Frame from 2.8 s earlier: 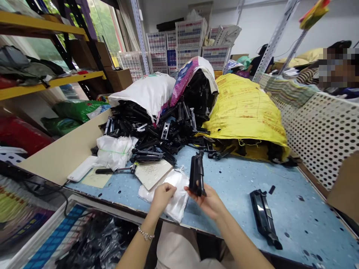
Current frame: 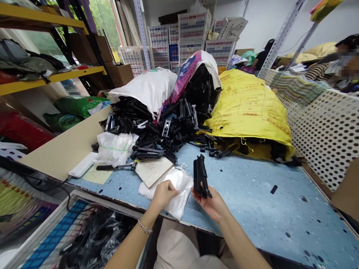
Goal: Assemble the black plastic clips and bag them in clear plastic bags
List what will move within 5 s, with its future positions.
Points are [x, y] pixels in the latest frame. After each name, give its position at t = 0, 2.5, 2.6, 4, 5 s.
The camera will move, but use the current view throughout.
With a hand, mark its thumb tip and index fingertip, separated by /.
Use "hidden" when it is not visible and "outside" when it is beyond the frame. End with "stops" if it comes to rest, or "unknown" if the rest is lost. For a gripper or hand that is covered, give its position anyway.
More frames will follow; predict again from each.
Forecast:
black plastic clip: hidden [231, 151] [225, 168] [208, 218] [212, 206]
right hand: [201, 184]/[198, 185] [226, 161]/[221, 152] [225, 167]/[219, 157] [226, 205]/[219, 204] [217, 185]/[217, 195]

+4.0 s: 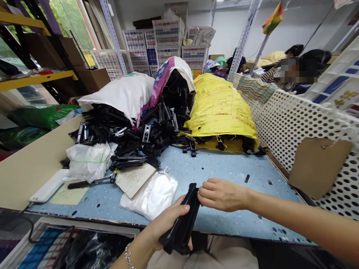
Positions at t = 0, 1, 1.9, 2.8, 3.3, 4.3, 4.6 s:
black plastic clip: [184, 220] [187, 207] [181, 198] [210, 201] [230, 198] stops
black plastic clip: hidden hidden [191, 147] [187, 141] [189, 175] [194, 183] [209, 185]
left hand: [190, 205]/[194, 196] [193, 206]/[181, 183] [184, 191]/[179, 178] [207, 206]/[206, 191] [195, 173]/[187, 163] [188, 181]/[180, 175] [196, 193]/[189, 182]
right hand: [204, 203]/[198, 203] [194, 185]/[197, 194] [194, 216]/[195, 211] [190, 147]/[192, 140] [203, 186]/[198, 174] [206, 157]/[204, 160] [219, 143]/[222, 142]

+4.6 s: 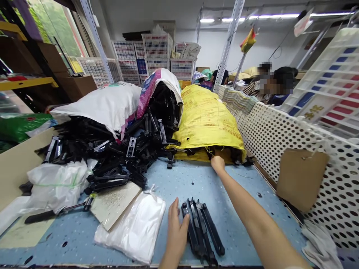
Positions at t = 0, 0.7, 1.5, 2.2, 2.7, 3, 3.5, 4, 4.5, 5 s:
black plastic clip: [212, 152] [189, 236] [178, 233] [192, 228] stops
black plastic clip: hidden hidden hidden [177, 207] [168, 219] [163, 223] [180, 232] [180, 230] stops
black plastic clip: hidden hidden hidden hidden [182, 160] [182, 160] [183, 170] [179, 239] [159, 248] [164, 233]
left hand: [185, 216]/[178, 201] [193, 203]/[195, 206] [175, 211]/[170, 202] [181, 192]/[182, 191] [172, 200]/[173, 204] [169, 208]/[163, 203] [177, 214]/[170, 198] [191, 223]/[190, 208] [166, 217]/[170, 211] [168, 216]/[170, 217]
right hand: [208, 155]/[211, 154] [196, 203]/[193, 196] [173, 174]/[173, 168] [189, 212]/[185, 200] [184, 233]/[181, 231] [177, 244]/[177, 246] [190, 172]/[188, 177] [192, 199]/[193, 210] [177, 266]/outside [191, 238]/[189, 234]

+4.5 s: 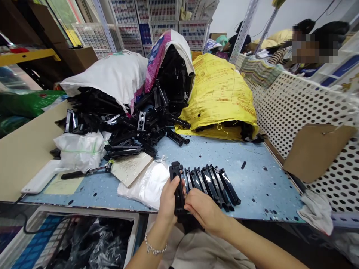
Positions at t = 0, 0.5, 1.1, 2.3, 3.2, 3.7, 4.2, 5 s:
black plastic clip: [192, 182] [192, 182] [192, 182] [192, 182] [192, 191] [181, 167] [166, 168] [170, 197]
black plastic clip: [178, 190] [179, 185] [181, 212] [158, 199] [96, 253] hidden hidden hidden
clear plastic bag: hidden hidden hidden [157, 182] [101, 250] hidden hidden hidden
left hand: [179, 176]/[181, 173] [179, 177]/[180, 179] [181, 189]/[193, 206] [146, 188]/[154, 171] [99, 257]/[107, 256] [161, 188]/[162, 190] [155, 186]/[154, 187] [149, 184]/[155, 180]
right hand: [188, 210]/[187, 213] [199, 195]/[197, 193] [204, 210]/[192, 197] [177, 195]/[168, 208] [191, 174]/[184, 178] [182, 176]/[179, 172] [169, 177]/[167, 178] [181, 206]/[172, 209]

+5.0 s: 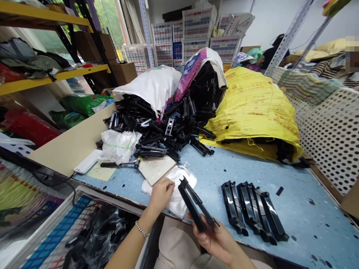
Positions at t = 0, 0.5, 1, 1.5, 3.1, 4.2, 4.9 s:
black plastic clip: [254, 211] [254, 211] [254, 211] [254, 211] [254, 211] [243, 212] [211, 181]
black plastic clip: [234, 208] [234, 208] [238, 212] [213, 181] [194, 205] hidden hidden
black plastic clip: [196, 205] [188, 195] [132, 239] hidden hidden hidden hidden
clear plastic bag: [177, 188] [185, 192] [130, 238] hidden hidden hidden hidden
left hand: [171, 187]/[177, 185] [185, 222]/[201, 202] [124, 250]/[138, 237] [183, 194]/[186, 198] [170, 191]/[180, 177] unknown
right hand: [204, 218]/[194, 219] [193, 207]/[190, 209] [230, 193]/[218, 192] [215, 189]/[210, 185] [198, 218]/[188, 223] [244, 195]/[231, 194] [207, 190]/[202, 191]

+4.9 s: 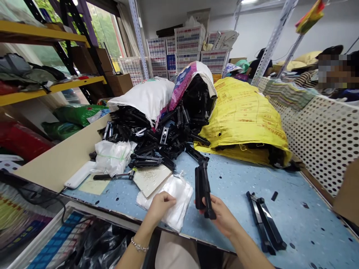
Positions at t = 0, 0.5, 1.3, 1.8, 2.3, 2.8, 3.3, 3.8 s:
black plastic clip: [267, 223] [267, 223] [267, 223] [267, 223] [264, 223] [218, 202] [187, 186] [194, 215]
black plastic clip: [204, 190] [193, 182] [189, 218] [183, 209] [125, 250] hidden hidden hidden
clear plastic bag: [176, 199] [174, 199] [177, 198] [184, 204] [124, 248] hidden hidden hidden
left hand: [177, 201]/[173, 205] [177, 201]/[174, 204] [164, 201]/[174, 188] [185, 248]/[200, 229] [124, 246]/[128, 249] [176, 205]/[174, 208] [176, 203]/[173, 206] [164, 203]/[173, 187]
right hand: [202, 199]/[197, 200] [194, 189]/[190, 190] [196, 227]/[186, 233] [181, 230]/[178, 222] [272, 232]/[273, 229] [220, 210]/[214, 207] [191, 194]/[187, 194] [202, 220]/[191, 223]

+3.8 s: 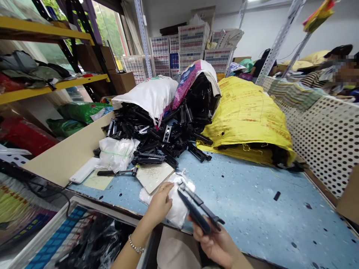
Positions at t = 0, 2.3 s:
black plastic clip: [199, 152] [211, 206]
left hand: [167, 200]/[176, 184] [217, 201]/[208, 181]
right hand: [204, 217]/[193, 220] [224, 192]/[224, 194]

